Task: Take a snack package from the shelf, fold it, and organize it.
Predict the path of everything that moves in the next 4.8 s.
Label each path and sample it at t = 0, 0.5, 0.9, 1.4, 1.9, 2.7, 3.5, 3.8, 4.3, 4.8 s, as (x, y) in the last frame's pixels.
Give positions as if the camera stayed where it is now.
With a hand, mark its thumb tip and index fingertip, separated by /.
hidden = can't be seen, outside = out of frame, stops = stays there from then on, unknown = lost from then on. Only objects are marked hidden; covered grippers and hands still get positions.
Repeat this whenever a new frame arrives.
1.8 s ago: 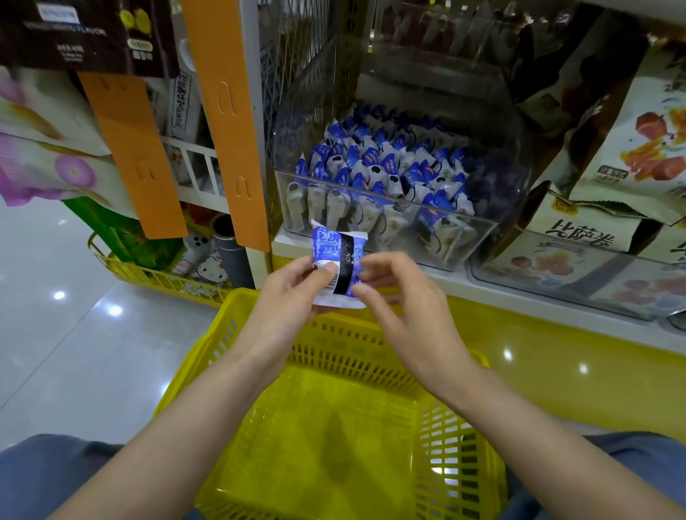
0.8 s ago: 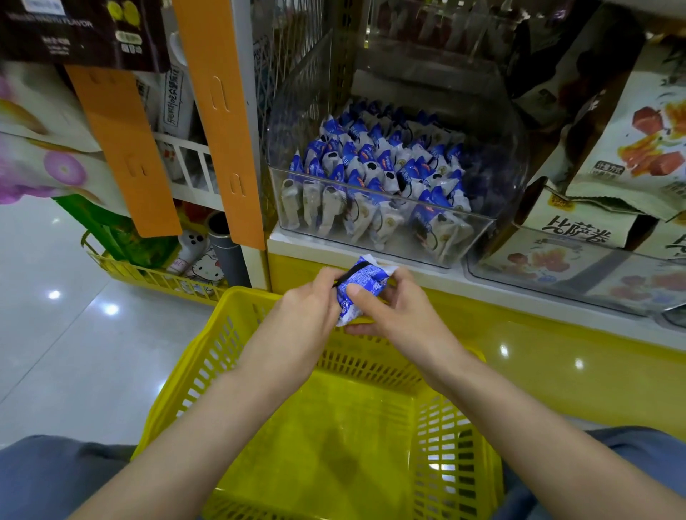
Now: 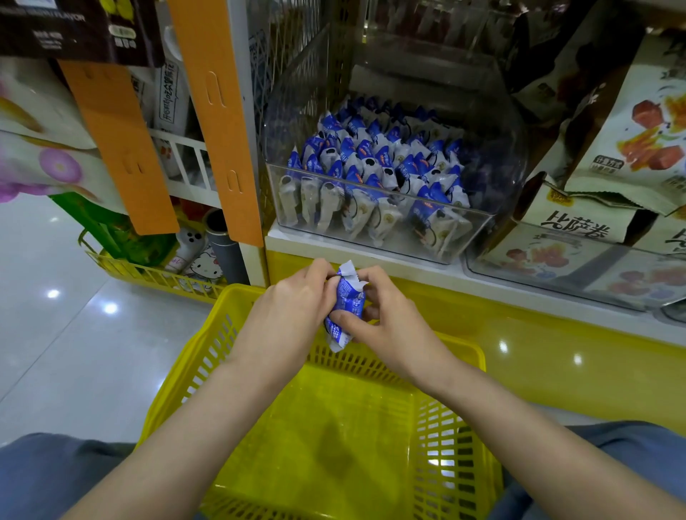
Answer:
blue and white cookie packet: (346, 306) (354, 283) (338, 272) (338, 245) (334, 231) (324, 236) (336, 261) (333, 253) (333, 254) (351, 282)
blue and white cookie packet: hidden hidden hidden hidden (439, 204) (384, 180) (421, 155) (410, 177) (404, 204) hidden
left hand: (339, 272)/(332, 275) (373, 287)/(368, 274) (308, 241)/(327, 274) (340, 244)/(352, 247) (337, 231)/(340, 222) (292, 202)/(329, 216) (353, 233)/(364, 229) (338, 227)/(349, 225) (340, 227)/(342, 225) (362, 275)/(361, 249)
right hand: (326, 312)/(336, 281) (341, 312)/(359, 263) (357, 270)/(346, 278) (361, 264)/(357, 253) (423, 162)/(426, 149) (401, 133)/(402, 142) (442, 117)/(436, 139) (412, 158)/(425, 178) (388, 176)/(400, 189) (361, 249)/(358, 258)

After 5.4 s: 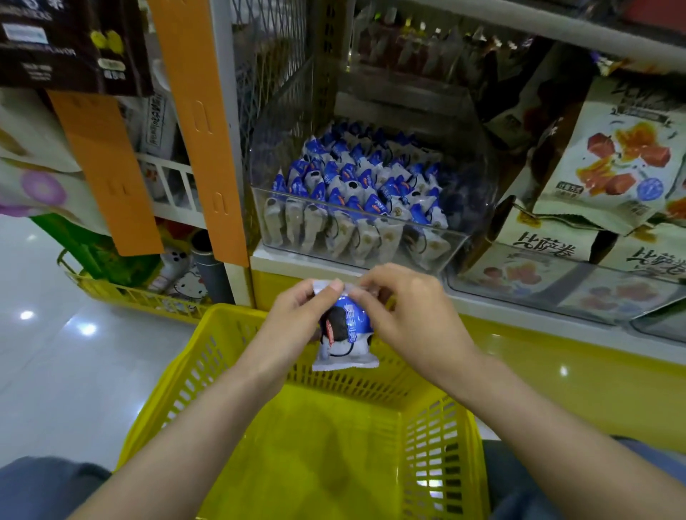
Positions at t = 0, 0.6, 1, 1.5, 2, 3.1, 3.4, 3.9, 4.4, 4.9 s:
blue and white cookie packet: (344, 327) (340, 300) (346, 328) (348, 313) (323, 268) (350, 288) (346, 290) (342, 297) (352, 292) (327, 274)
left hand: (344, 282)/(353, 296) (316, 271)/(319, 284) (338, 285)/(344, 293) (334, 282)/(334, 278) (316, 265)/(335, 269) (332, 294)/(335, 272) (327, 288)/(328, 267) (326, 281)/(324, 263) (338, 289)/(340, 268) (341, 271)/(346, 251)
right hand: (349, 288)/(353, 297) (352, 325)/(362, 280) (347, 290)/(347, 291) (351, 278)/(356, 283) (331, 309)/(333, 301) (333, 288)/(356, 284) (328, 292)/(353, 284) (322, 298)/(348, 286) (340, 287)/(352, 268) (313, 309)/(322, 239)

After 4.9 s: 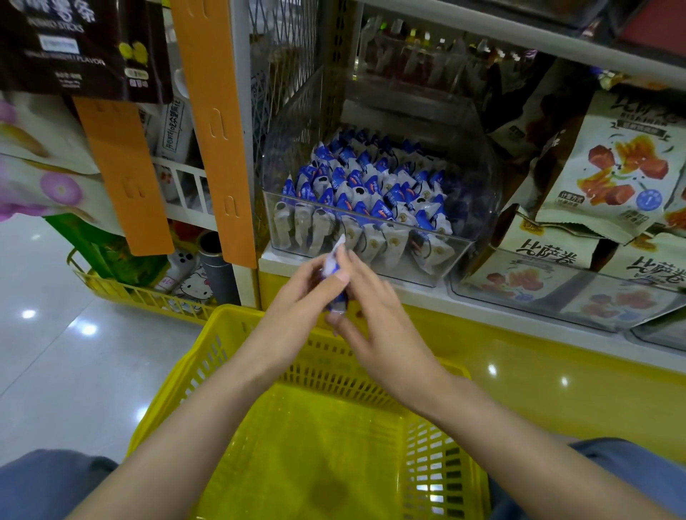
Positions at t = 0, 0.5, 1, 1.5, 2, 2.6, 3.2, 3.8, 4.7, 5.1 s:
blue and white cookie packet: (336, 277) (323, 286) (333, 282) (443, 144) (411, 206) hidden hidden hidden hidden hidden
blue and white cookie packet: hidden hidden hidden hidden hidden hidden (426, 217) (398, 147) (344, 323) (373, 277)
left hand: (350, 274)/(354, 254) (322, 258)/(329, 250) (322, 238)/(334, 254) (372, 201)/(370, 184) (357, 213)/(355, 219) (355, 204)/(359, 207) (354, 203)/(361, 204) (357, 176)/(354, 141) (340, 281)/(333, 300) (358, 283)/(353, 272)
right hand: (321, 310)/(331, 242) (335, 304)/(333, 293) (337, 293)/(338, 275) (447, 144)/(451, 138) (405, 214)/(423, 214) (401, 222)/(406, 233) (411, 212)/(414, 209) (425, 99)/(418, 99) (350, 294)/(349, 297) (399, 269)/(394, 274)

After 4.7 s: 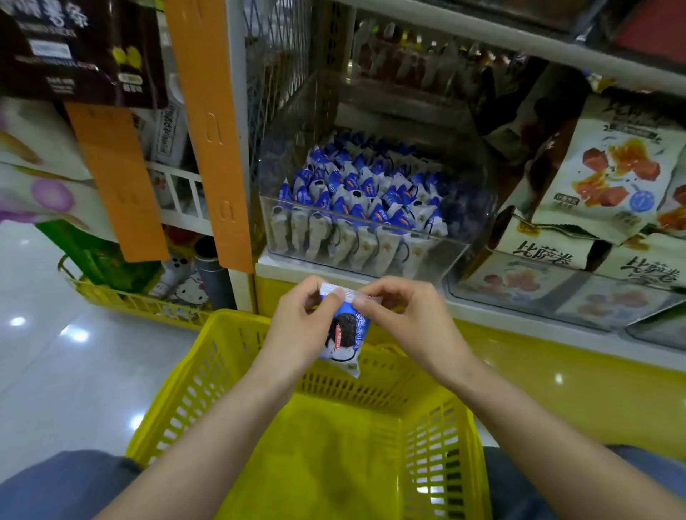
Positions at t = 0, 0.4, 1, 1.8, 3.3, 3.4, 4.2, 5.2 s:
blue and white cookie packet: (343, 327) (372, 280) (344, 305) (354, 335) (365, 293) (362, 295) (357, 312) (358, 309)
left hand: (339, 285)/(331, 304) (357, 286)/(351, 275) (342, 280)/(348, 286) (352, 284)/(357, 301) (345, 298)/(360, 279) (344, 299)/(357, 281) (352, 295)/(358, 287) (346, 279)/(368, 283)
right hand: (348, 298)/(348, 301) (397, 272)/(392, 277) (349, 309)/(353, 267) (355, 297)/(360, 306) (357, 293)/(368, 275) (351, 299)/(363, 270) (353, 296)/(348, 282) (363, 288)/(366, 280)

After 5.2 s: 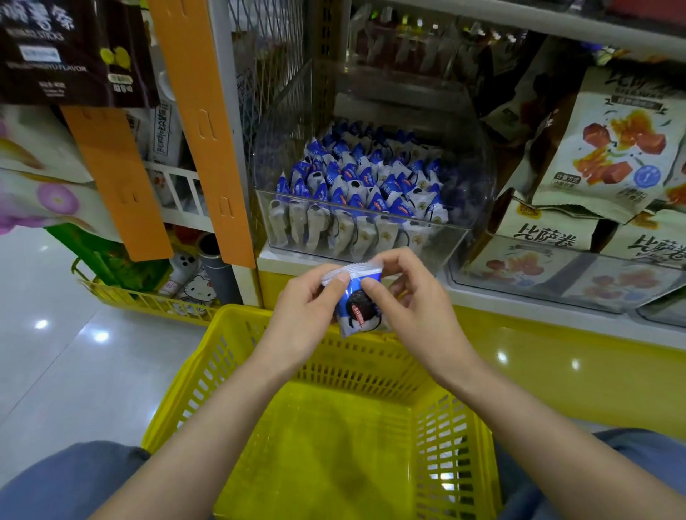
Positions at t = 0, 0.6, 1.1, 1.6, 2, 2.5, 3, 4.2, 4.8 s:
blue and white cookie packet: (357, 299) (403, 218) (436, 194) (423, 211) hidden hidden hidden hidden hidden
blue and white cookie packet: hidden hidden hidden hidden hidden hidden (286, 165) (332, 293) (328, 301)
left hand: (345, 270)/(366, 273) (344, 214)/(351, 193) (352, 201)/(345, 208) (345, 201)/(346, 202) (315, 203)/(320, 197) (293, 217)/(302, 192) (287, 217)/(294, 196) (345, 289)/(335, 259) (364, 302)/(355, 279)
right hand: (361, 278)/(364, 270) (411, 229)/(416, 206) (423, 192)/(434, 172) (415, 214)/(420, 219) (387, 197)/(406, 219) (289, 158)/(289, 146) (293, 162)/(302, 155) (360, 260)/(349, 262) (352, 283)/(336, 275)

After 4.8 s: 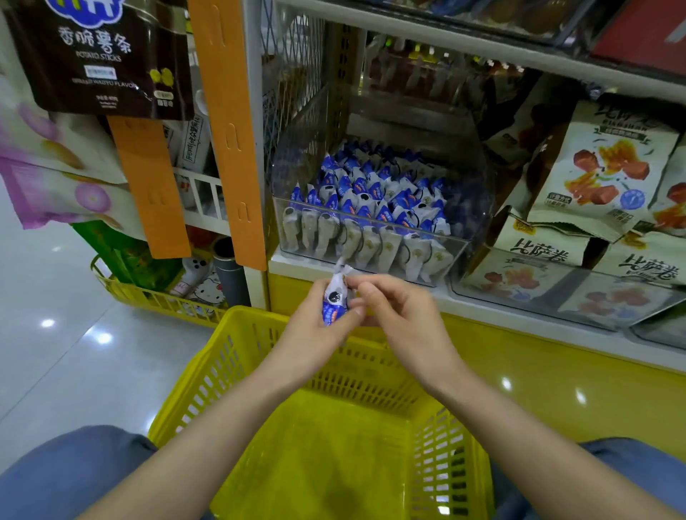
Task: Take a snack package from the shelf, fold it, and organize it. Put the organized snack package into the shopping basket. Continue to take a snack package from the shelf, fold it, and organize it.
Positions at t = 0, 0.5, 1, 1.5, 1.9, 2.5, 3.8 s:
blue and white cookie packet: (336, 297) (356, 330) (392, 361) (369, 445) (356, 461) stops
left hand: (367, 304)/(360, 282) (334, 276)/(350, 297) (385, 370)/(379, 346) (366, 452)/(355, 436) (348, 473)/(339, 456) (365, 384)/(360, 368) (317, 222)/(318, 210)
right hand: (357, 285)/(343, 277) (366, 294)/(360, 303) (412, 335)/(406, 337) (474, 405)/(474, 384) (477, 404)/(476, 384) (465, 388)/(469, 369) (324, 154)/(318, 158)

